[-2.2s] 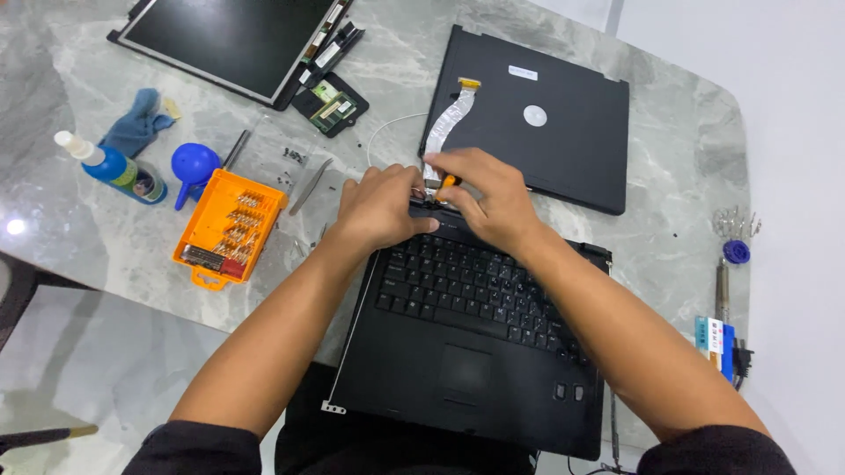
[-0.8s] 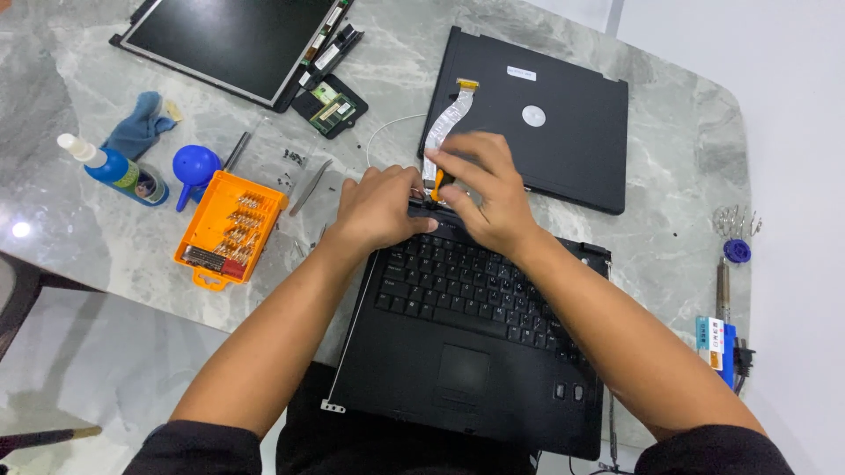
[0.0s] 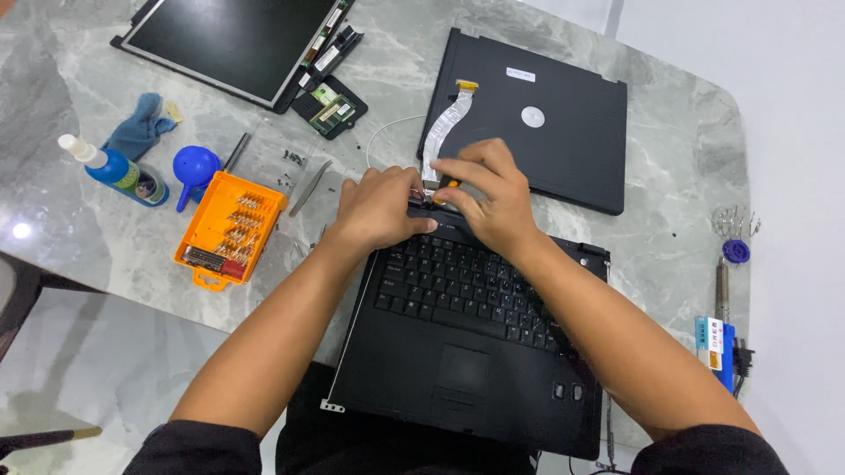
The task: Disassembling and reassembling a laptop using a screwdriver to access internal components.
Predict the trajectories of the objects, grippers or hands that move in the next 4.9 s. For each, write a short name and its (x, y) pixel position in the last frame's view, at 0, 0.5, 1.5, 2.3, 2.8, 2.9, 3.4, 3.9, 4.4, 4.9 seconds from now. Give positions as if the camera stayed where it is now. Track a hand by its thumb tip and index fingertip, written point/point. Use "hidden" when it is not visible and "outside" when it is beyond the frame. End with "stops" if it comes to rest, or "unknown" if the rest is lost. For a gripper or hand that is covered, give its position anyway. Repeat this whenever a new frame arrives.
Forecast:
right hand: (438, 187)/(437, 161) (430, 188)/(428, 158) (447, 177)/(427, 153) (435, 181)/(432, 163) (435, 187)/(432, 174) (434, 187)/(432, 174) (436, 184)/(440, 172) (439, 183)/(433, 174) (437, 189)/(446, 176) (443, 183)/(437, 174)

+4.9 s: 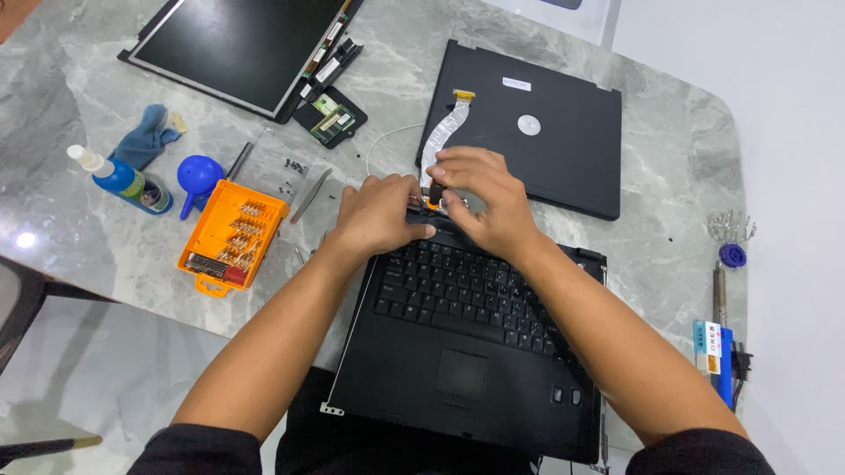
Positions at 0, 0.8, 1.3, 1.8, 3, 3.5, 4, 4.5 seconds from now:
orange and black screwdriver: (434, 195) (437, 194) (439, 196) (441, 193) (442, 191) (447, 190) (435, 197) (457, 189)
left hand: (426, 233)/(416, 203) (427, 232)/(415, 204) (427, 233)/(415, 205) (426, 233)/(414, 204) (427, 234)/(416, 202) (427, 233)/(414, 201) (426, 233)/(414, 201) (332, 188)/(335, 185)
right hand: (439, 188)/(433, 180) (438, 188)/(442, 181) (443, 189)/(444, 185) (439, 184)/(449, 179) (437, 190)/(449, 178) (426, 194)/(448, 172) (428, 201)/(423, 178) (439, 192)/(452, 169)

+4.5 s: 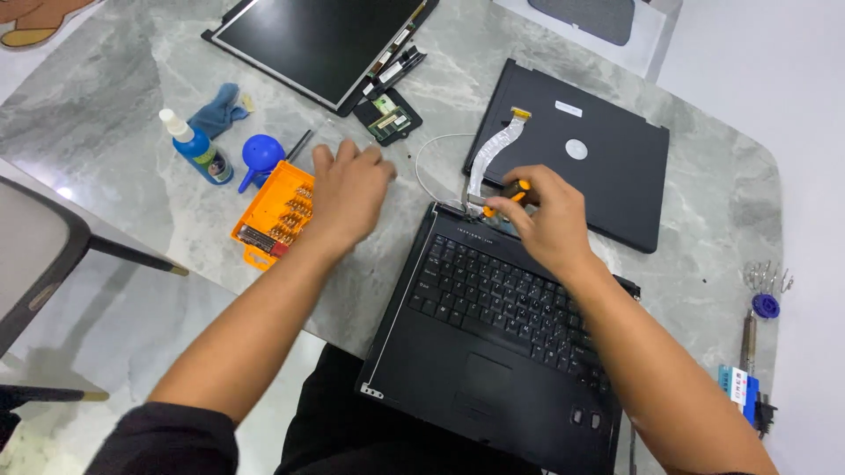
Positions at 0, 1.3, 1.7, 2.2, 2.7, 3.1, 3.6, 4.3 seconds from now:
orange and black screwdriver: (507, 198) (581, 211) (632, 242) (650, 250) (650, 237) (640, 225) (559, 221) (547, 216)
left hand: (384, 182)/(387, 180) (490, 212)/(500, 199) (527, 225)/(523, 215) (536, 221)/(531, 208) (548, 217)/(545, 202) (526, 220)/(518, 174) (499, 321)/(496, 262) (494, 316)/(493, 258)
right hand: (489, 199)/(505, 179) (593, 207)/(616, 187) (650, 255)/(676, 239) (664, 264)/(686, 254) (668, 245)/(690, 238) (665, 226)/(683, 219) (554, 216)/(568, 206) (540, 213)/(548, 205)

